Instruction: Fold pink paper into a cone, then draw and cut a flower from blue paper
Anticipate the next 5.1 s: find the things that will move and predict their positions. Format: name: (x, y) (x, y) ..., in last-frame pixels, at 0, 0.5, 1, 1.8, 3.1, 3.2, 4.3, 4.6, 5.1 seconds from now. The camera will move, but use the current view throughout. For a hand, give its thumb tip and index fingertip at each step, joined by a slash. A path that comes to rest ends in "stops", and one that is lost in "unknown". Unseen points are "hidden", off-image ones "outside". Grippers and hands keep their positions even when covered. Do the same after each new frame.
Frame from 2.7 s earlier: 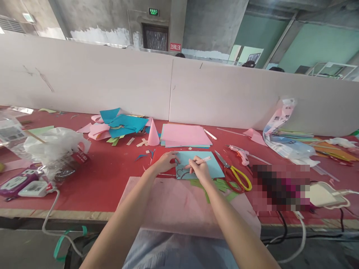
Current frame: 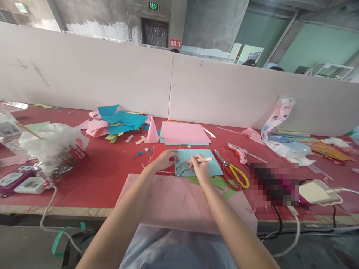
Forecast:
white marker pen: (200, 160) (201, 160) (202, 160) (203, 160) (204, 160) (205, 160) (210, 160) (218, 171) (219, 176)
right hand: (193, 156)/(195, 163) (195, 156)/(197, 163) (194, 156)/(197, 162) (197, 158)/(199, 164) (198, 159)/(200, 163) (198, 159)/(200, 164) (203, 155)/(202, 160) (214, 163)/(210, 160) (213, 168)/(212, 166)

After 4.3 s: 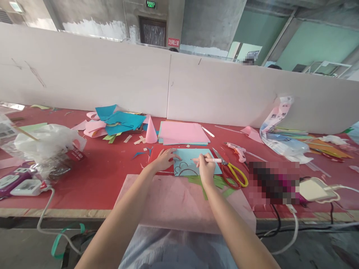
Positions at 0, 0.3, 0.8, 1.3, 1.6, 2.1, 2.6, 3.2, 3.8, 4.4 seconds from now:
light blue paper sheet with flower drawing: (195, 162) (195, 162) (195, 160) (186, 160) (184, 160) (183, 163) stops
white marker pen: (209, 160) (217, 171) (217, 175) (211, 167) (209, 163) (211, 158) (199, 160) stops
left hand: (172, 162)/(180, 160) (173, 162)/(180, 157) (173, 162)/(180, 156) (175, 157)/(180, 152) (173, 164)/(180, 161) stops
right hand: (201, 155)/(201, 160) (213, 162)/(209, 159) (211, 168)/(210, 165) (202, 163)/(203, 159) (199, 160)/(200, 158) (204, 148)/(194, 151) (189, 155)/(190, 163) stops

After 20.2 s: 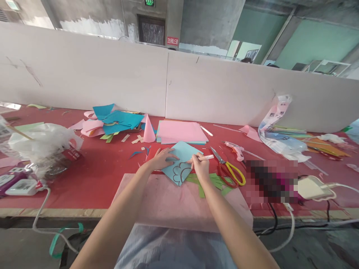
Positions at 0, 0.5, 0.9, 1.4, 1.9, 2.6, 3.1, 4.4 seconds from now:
white marker pen: (201, 158) (201, 158) (202, 158) (202, 159) (202, 159) (213, 158) (209, 160) (197, 159)
right hand: (194, 156)/(195, 163) (194, 157)/(196, 163) (194, 157)/(196, 163) (195, 157)/(198, 163) (195, 157)/(197, 163) (208, 151)/(205, 151) (200, 154)/(203, 150) (190, 156)/(190, 150)

